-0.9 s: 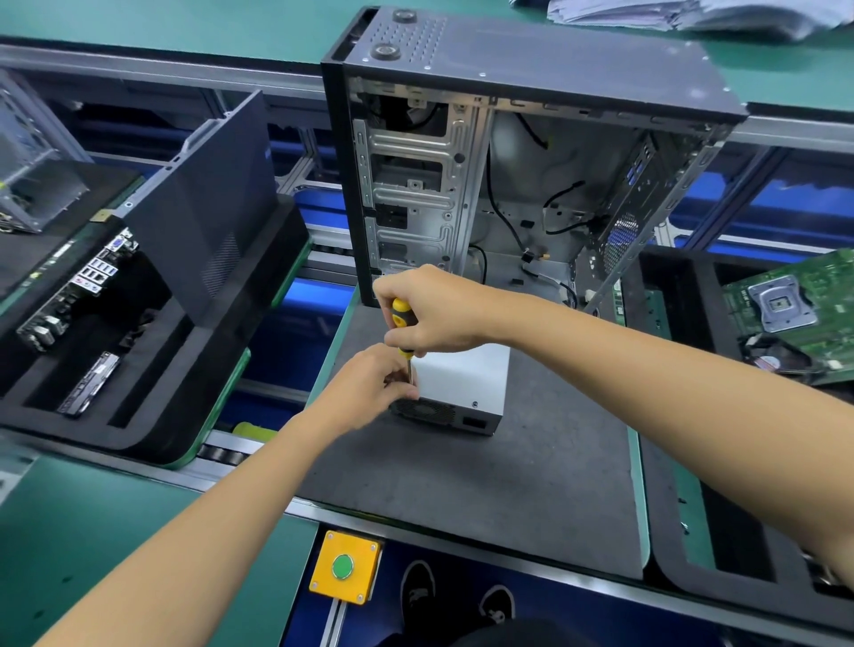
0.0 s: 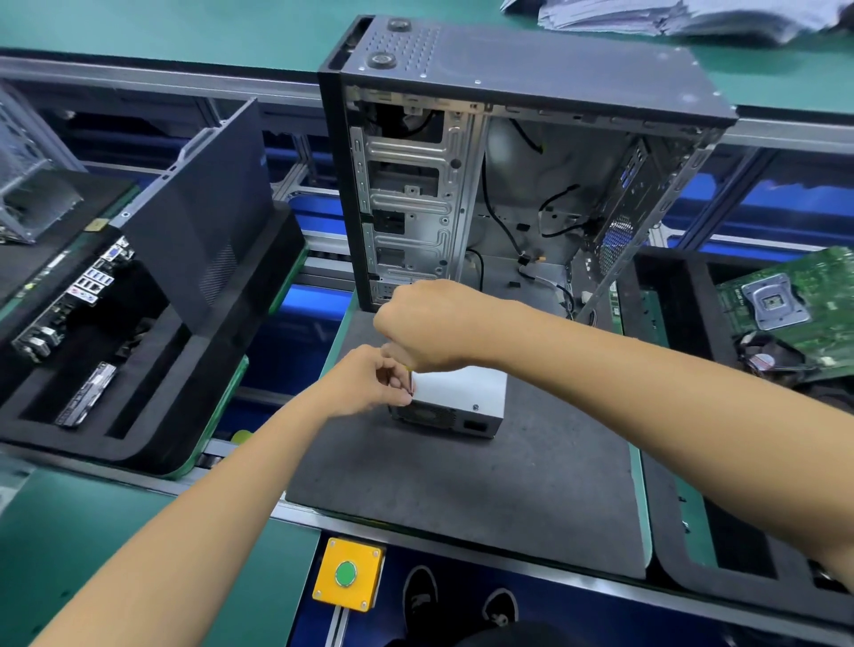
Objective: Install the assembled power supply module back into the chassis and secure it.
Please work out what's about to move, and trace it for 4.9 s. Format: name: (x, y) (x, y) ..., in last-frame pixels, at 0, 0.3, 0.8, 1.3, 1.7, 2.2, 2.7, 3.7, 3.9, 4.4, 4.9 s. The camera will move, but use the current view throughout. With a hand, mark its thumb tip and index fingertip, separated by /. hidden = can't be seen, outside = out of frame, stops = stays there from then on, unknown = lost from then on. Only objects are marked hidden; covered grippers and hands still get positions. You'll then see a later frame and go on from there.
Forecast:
yellow and black screwdriver: (408, 367) (408, 361) (408, 366) (408, 363) (409, 355) (405, 357) (409, 354) (408, 358) (407, 358) (406, 344) (414, 340)
right hand: (386, 341)/(410, 336) (399, 341)/(418, 334) (400, 345)/(417, 344) (406, 345)/(412, 340) (410, 340)/(402, 336) (399, 347)/(391, 341) (413, 336)/(401, 333) (402, 337)/(399, 331) (375, 337)/(401, 327) (392, 338)/(398, 330) (405, 333)/(408, 327)

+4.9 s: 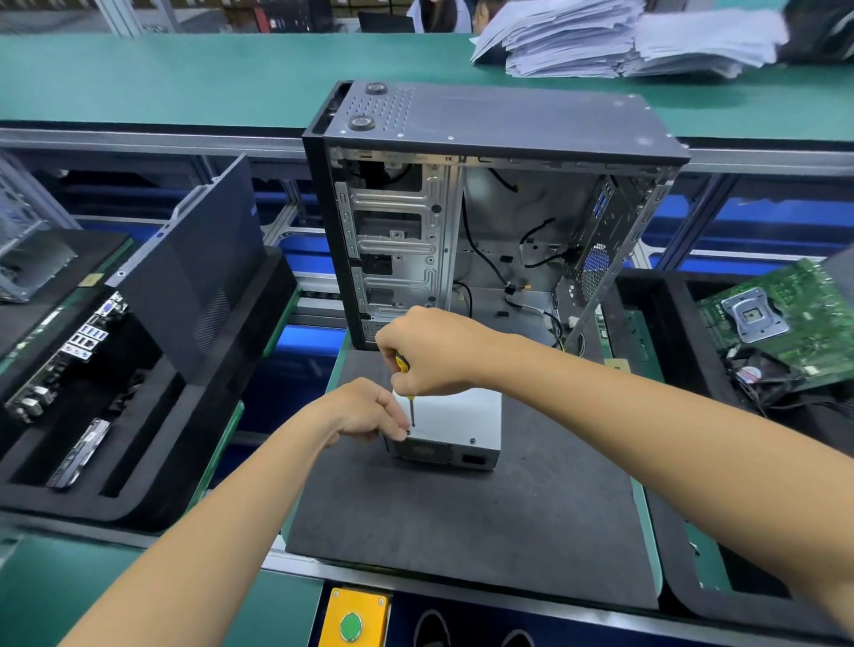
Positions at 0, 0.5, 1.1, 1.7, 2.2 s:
yellow and black screwdriver: (407, 379) (410, 373) (516, 322) (572, 405) (565, 431)
left hand: (400, 436)/(405, 430) (403, 433)/(403, 428) (534, 344)/(522, 349) (574, 411)/(574, 413) (563, 430)/(551, 412)
right hand: (398, 373)/(401, 367) (406, 371)/(406, 365) (497, 295)/(523, 301) (567, 377)/(579, 391) (567, 404)/(576, 401)

